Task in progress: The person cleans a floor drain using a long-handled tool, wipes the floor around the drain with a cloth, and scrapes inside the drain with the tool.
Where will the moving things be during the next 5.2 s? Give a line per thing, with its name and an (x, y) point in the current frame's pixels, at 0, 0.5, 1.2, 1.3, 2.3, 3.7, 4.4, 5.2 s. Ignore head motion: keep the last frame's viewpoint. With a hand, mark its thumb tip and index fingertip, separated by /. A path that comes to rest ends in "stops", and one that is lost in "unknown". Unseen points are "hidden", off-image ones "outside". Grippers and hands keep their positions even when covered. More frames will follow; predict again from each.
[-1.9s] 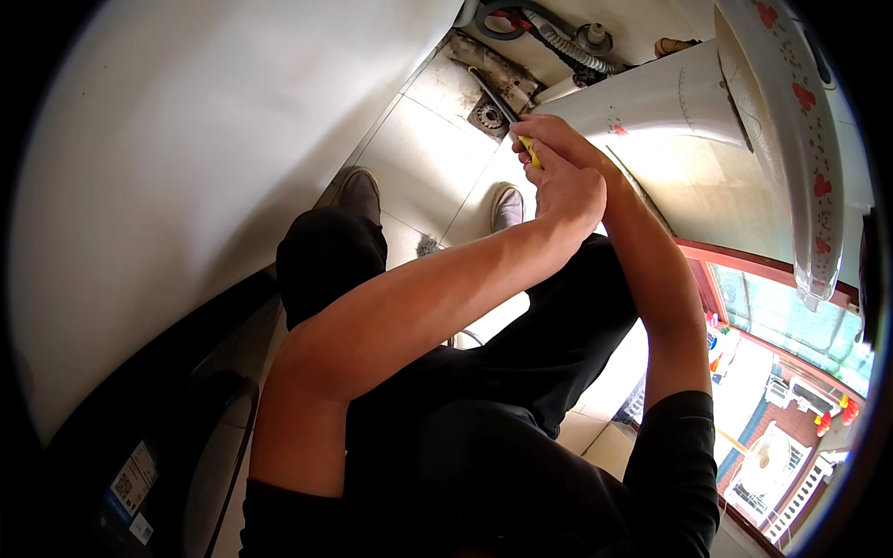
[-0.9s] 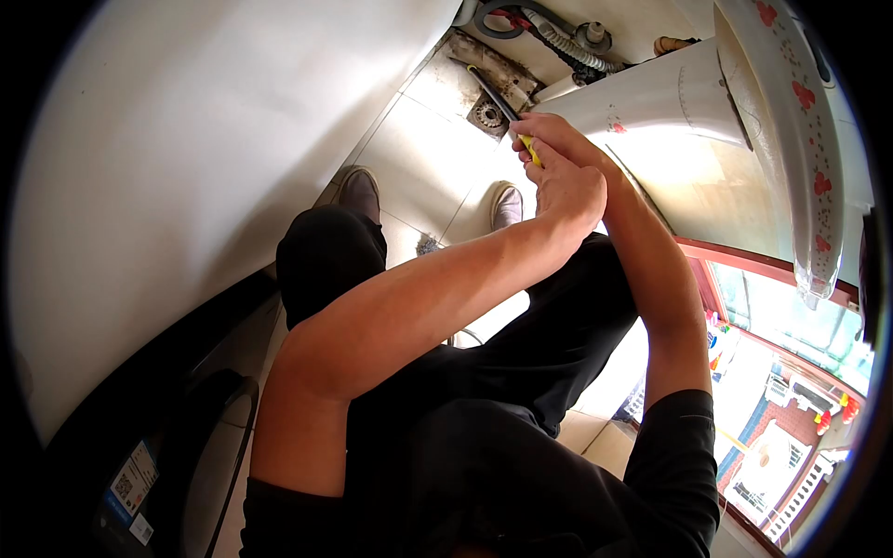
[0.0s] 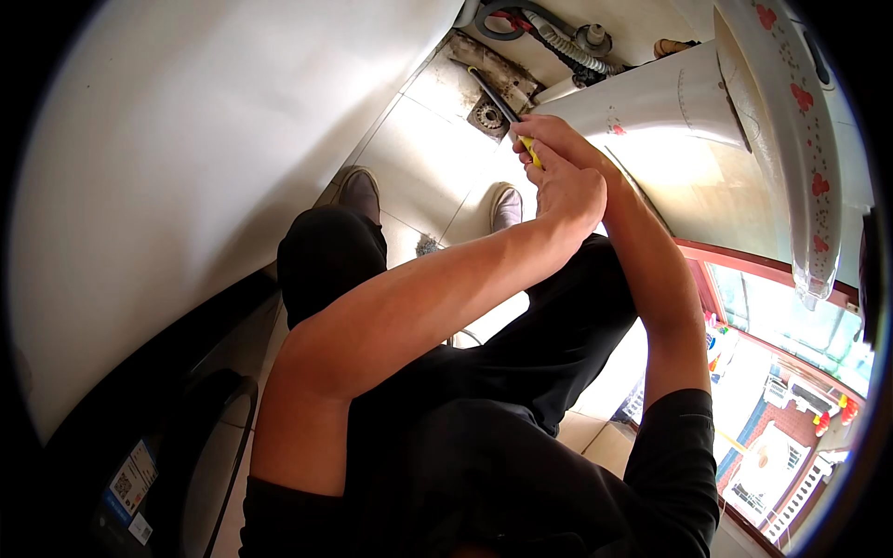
long black scraper with yellow grip: (509, 116) (536, 113) (530, 127) (526, 114) (520, 75) (502, 64) (528, 89) (543, 94)
left hand: (582, 179)/(530, 148) (589, 173)/(552, 142) (548, 143)/(557, 157) (539, 127)/(553, 142) (531, 81)/(541, 83) (523, 86)/(527, 93) (544, 112)/(553, 121) (564, 106)/(575, 111)
right hand: (511, 126)/(517, 133) (536, 124)/(535, 132) (513, 117)/(517, 129) (515, 113)/(517, 125) (504, 82)/(504, 84) (491, 72)/(490, 72) (515, 98)/(514, 102) (529, 96)/(531, 105)

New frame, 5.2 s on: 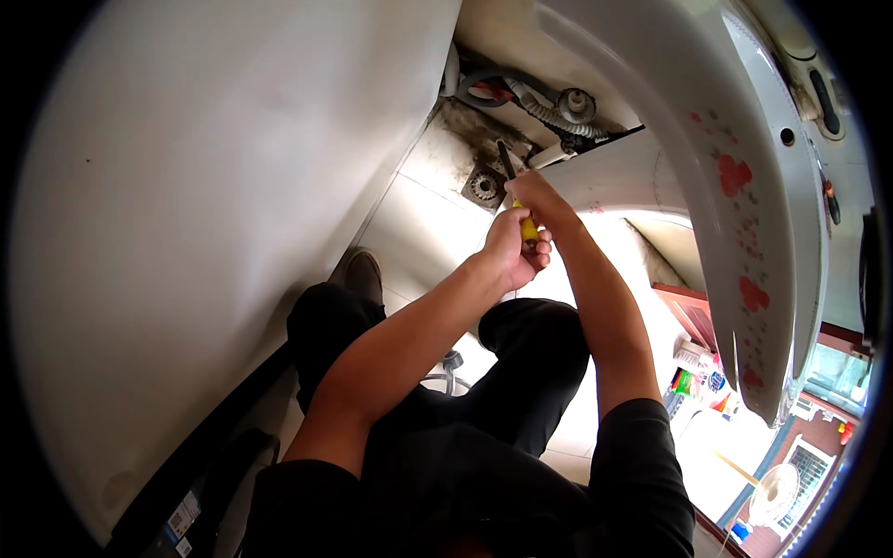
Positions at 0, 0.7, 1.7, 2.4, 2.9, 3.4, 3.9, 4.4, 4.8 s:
long black scraper with yellow grip: (515, 191) (518, 180) (524, 180) (524, 176) stops
left hand: (527, 214)/(536, 222) (526, 195)/(537, 205) (532, 196)/(542, 205) (536, 192)/(546, 201) (533, 198)/(545, 206) (537, 190)/(549, 194) (535, 175)/(548, 182) (530, 182)/(544, 190) (528, 180)/(543, 189)
right hand: (507, 186)/(511, 193) (506, 179)/(510, 179) (510, 173)/(515, 175) (509, 166)/(512, 171) stops

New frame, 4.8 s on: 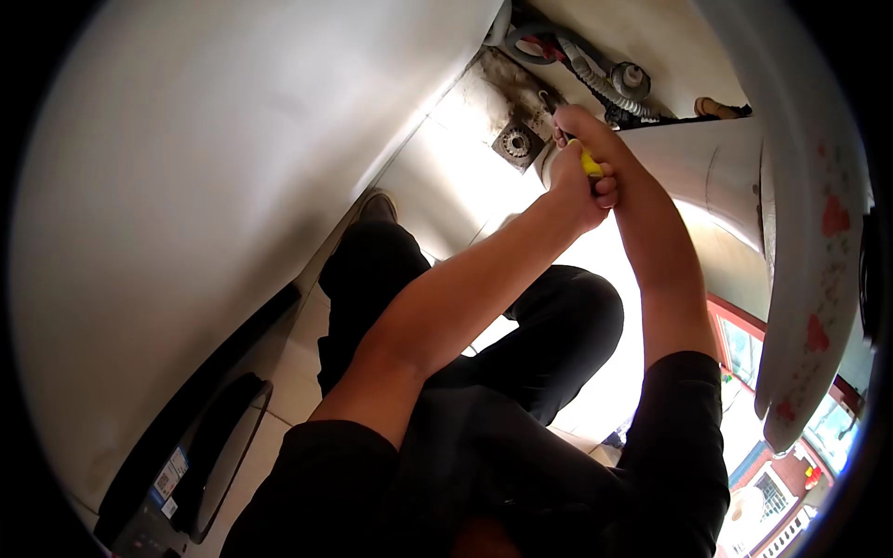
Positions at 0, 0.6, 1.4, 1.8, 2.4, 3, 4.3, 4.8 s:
long black scraper with yellow grip: (569, 137) (567, 133) (561, 163) (557, 171) (555, 174) (563, 190) (537, 175) (538, 179)
left hand: (579, 146)/(595, 159) (578, 141)/(596, 151) (572, 183)/(589, 197) (565, 199)/(578, 216) (559, 202)/(572, 221) (570, 216)/(582, 235) (542, 200)/(553, 216) (540, 203)/(555, 219)
right hand: (551, 125)/(554, 128) (548, 119)/(549, 134) (543, 143)/(546, 149) (537, 160)/(536, 165) (542, 156)/(545, 159) (544, 173)/(548, 177) (523, 152)/(527, 154) (527, 156)/(528, 160)

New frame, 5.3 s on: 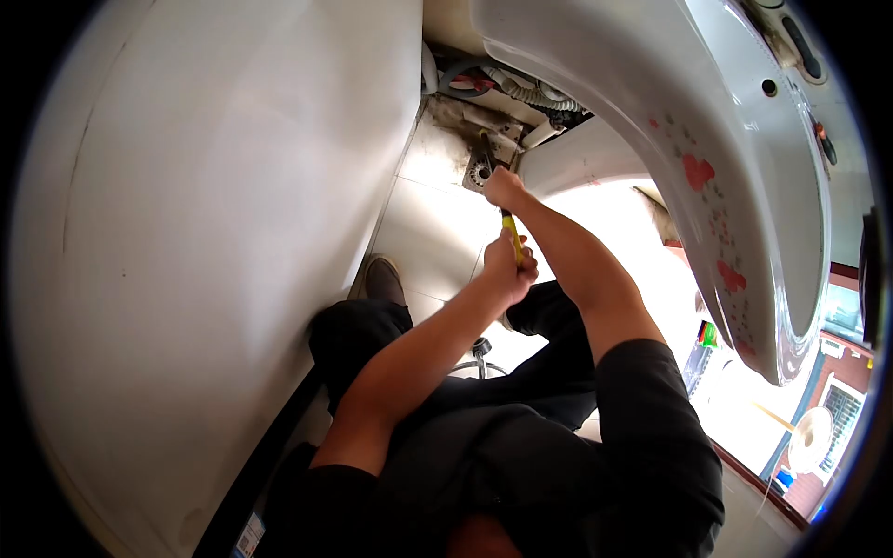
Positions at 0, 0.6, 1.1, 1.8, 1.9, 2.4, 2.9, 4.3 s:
long black scraper with yellow grip: (502, 201) (507, 210) (506, 227) (493, 251) (489, 245) (495, 259) (470, 281) (464, 268)
left hand: (507, 232)/(522, 242) (513, 238)/(530, 248) (500, 251)/(516, 266) (490, 295)/(502, 300) (483, 286)/(496, 290) (492, 300)/(509, 300) (473, 324)/(492, 325) (470, 313)/(479, 312)
right hand: (490, 191)/(495, 185) (496, 194)/(498, 196) (499, 211)/(501, 204) (489, 212)/(493, 203) (488, 204)/(491, 195) (487, 207)/(489, 210) (457, 236)/(459, 228) (445, 224)/(448, 220)

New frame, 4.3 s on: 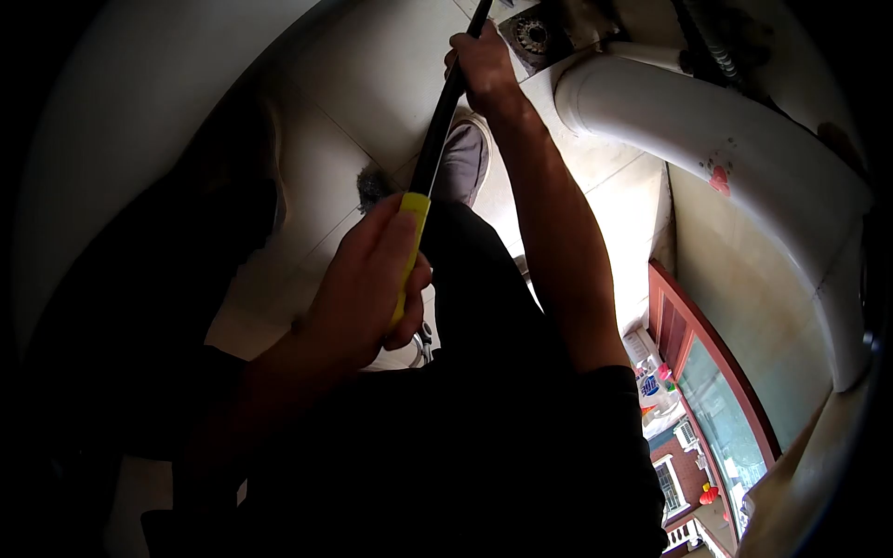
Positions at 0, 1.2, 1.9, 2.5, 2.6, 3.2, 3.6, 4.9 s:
long black scraper with yellow grip: (438, 128) (468, 105) (420, 154) (411, 168) (414, 171) (406, 185) (418, 197) (453, 217)
left hand: (405, 232)/(421, 229) (425, 193)/(441, 193) (376, 246)/(392, 251) (366, 271)/(386, 267) (371, 275)/(391, 270) (367, 293)/(381, 283) (368, 295)/(379, 284) (404, 319)/(418, 314)
right hand: (450, 44)/(458, 44) (472, 45)/(479, 35) (449, 75)/(477, 64) (434, 91)/(469, 74) (432, 93)/(464, 81) (427, 111)/(475, 87) (445, 115)/(475, 105) (475, 145)/(490, 135)

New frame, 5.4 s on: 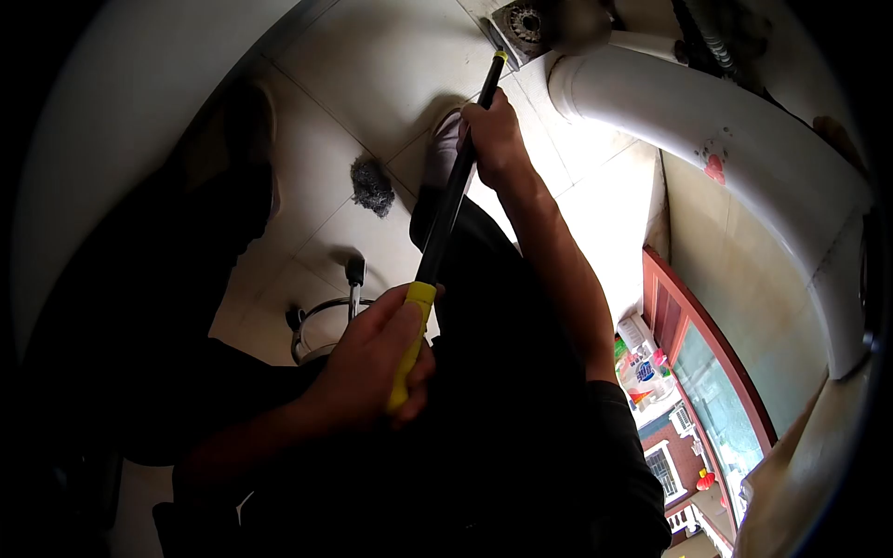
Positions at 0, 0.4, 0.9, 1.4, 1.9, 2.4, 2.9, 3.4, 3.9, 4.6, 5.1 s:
long black scraper with yellow grip: (452, 199) (447, 169) (431, 163) (435, 183) (449, 196) (417, 162) (414, 78) (455, 21) (469, 10) (398, 87) (420, 236)
left hand: (418, 305)/(438, 302) (409, 280)/(447, 286) (386, 268)/(427, 275) (392, 287)/(429, 291) (407, 301)/(432, 306) (379, 278)/(413, 283) (360, 182)/(397, 190) (412, 82)/(437, 83) (407, 52)/(420, 55) (342, 175)/(360, 189) outside/(396, 459)
right hand: (465, 109)/(473, 104) (453, 81)/(460, 83) (438, 70)/(445, 73) (450, 93)/(454, 92) (464, 113)/(467, 113) (434, 79)/(451, 72) (425, 15)/(431, 32) outside outside (436, 16)/(458, 18) (435, 90)/(429, 104)

